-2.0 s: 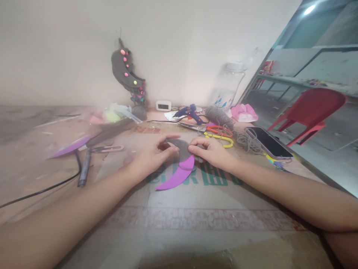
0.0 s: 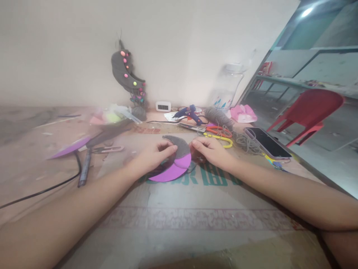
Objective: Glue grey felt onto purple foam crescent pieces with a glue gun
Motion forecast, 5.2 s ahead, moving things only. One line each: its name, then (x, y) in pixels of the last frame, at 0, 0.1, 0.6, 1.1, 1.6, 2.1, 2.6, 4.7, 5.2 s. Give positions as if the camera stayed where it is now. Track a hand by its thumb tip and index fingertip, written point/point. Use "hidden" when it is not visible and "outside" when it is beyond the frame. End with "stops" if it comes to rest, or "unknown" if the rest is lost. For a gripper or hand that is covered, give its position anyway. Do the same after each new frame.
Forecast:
small thread snips: (109, 149) (109, 149) (109, 149) (109, 149) (109, 149) (109, 149) (109, 149) hidden (196, 146)
left hand: (178, 147)/(174, 157) (178, 147)/(173, 156) (176, 149)/(175, 156) (175, 145)/(174, 148) (172, 148)/(173, 148) (176, 145)/(175, 148) (174, 146)/(175, 149) (177, 147)/(177, 147) (178, 149)/(174, 158)
right hand: (192, 143)/(193, 155) (191, 143)/(193, 154) (189, 147)/(190, 152) (190, 145)/(191, 150) (189, 146)/(191, 150) (189, 146)/(191, 150) (189, 146)/(191, 151) (129, 128)/(119, 126) (193, 150)/(191, 141)

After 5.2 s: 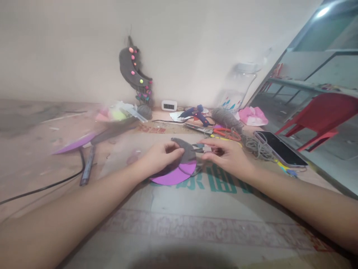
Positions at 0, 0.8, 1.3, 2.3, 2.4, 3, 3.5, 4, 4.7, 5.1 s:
purple foam crescent partly covered in grey: (186, 165) (186, 167) (186, 169) (185, 169) (185, 169) (185, 169) (185, 168) (185, 170) stops
small thread snips: (204, 149) (197, 151) (195, 152) (195, 151) (195, 151) (195, 151) (195, 151) (195, 152) stops
left hand: (184, 151)/(179, 160) (185, 153)/(179, 161) (186, 154)/(181, 162) (185, 154)/(179, 162) (186, 154)/(180, 162) (186, 155)/(180, 162) (186, 154)/(180, 161) (186, 155)/(180, 162) (186, 157)/(180, 165) (187, 159)/(181, 165)
right hand: (200, 153)/(198, 143) (199, 155)/(194, 145) (198, 156)/(192, 145) (198, 156)/(191, 146) (197, 156)/(190, 147) (198, 155)/(190, 148) (198, 155)/(192, 146) (198, 156)/(191, 148) stops

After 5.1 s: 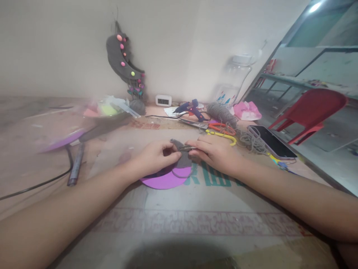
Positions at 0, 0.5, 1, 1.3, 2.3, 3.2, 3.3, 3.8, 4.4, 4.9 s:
small thread snips: (189, 149) (192, 143) (190, 148) (190, 148) (192, 145) (191, 146) (193, 143) (192, 145) stops

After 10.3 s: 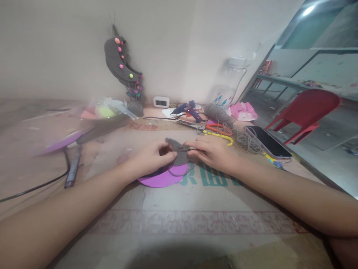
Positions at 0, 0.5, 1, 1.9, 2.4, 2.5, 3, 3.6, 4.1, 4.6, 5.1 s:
small thread snips: (187, 149) (187, 150) (187, 148) (190, 148) (186, 151) (186, 151) (186, 152) (186, 152) (189, 151) (187, 152) (195, 144)

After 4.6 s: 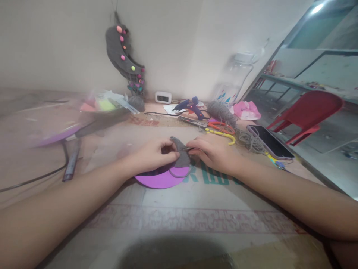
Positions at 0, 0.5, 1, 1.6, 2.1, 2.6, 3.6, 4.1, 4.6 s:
purple foam crescent partly covered in grey: (178, 168) (179, 166) (181, 162) (182, 161) (178, 158) (177, 154) (176, 147) (177, 145) (175, 144)
small thread snips: (189, 149) (197, 141) (200, 146) (200, 147) (198, 126) hidden hidden hidden hidden
dark blue glue gun: (189, 104) (189, 104) (189, 104) (189, 104) (189, 104) (189, 104) (189, 105) (206, 92) (210, 130)
left hand: (179, 155)/(175, 159) (179, 153)/(177, 158) (183, 150)/(179, 154) (178, 140)/(175, 149) (176, 143)/(174, 148) unknown
right hand: (191, 151)/(187, 147) (196, 146)/(193, 138) (190, 150)/(192, 153) (190, 150)/(192, 153) (198, 132)/(192, 123) (172, 116)/(174, 127) (193, 114)/(192, 109) (199, 103)/(200, 109) (203, 138)/(204, 138)

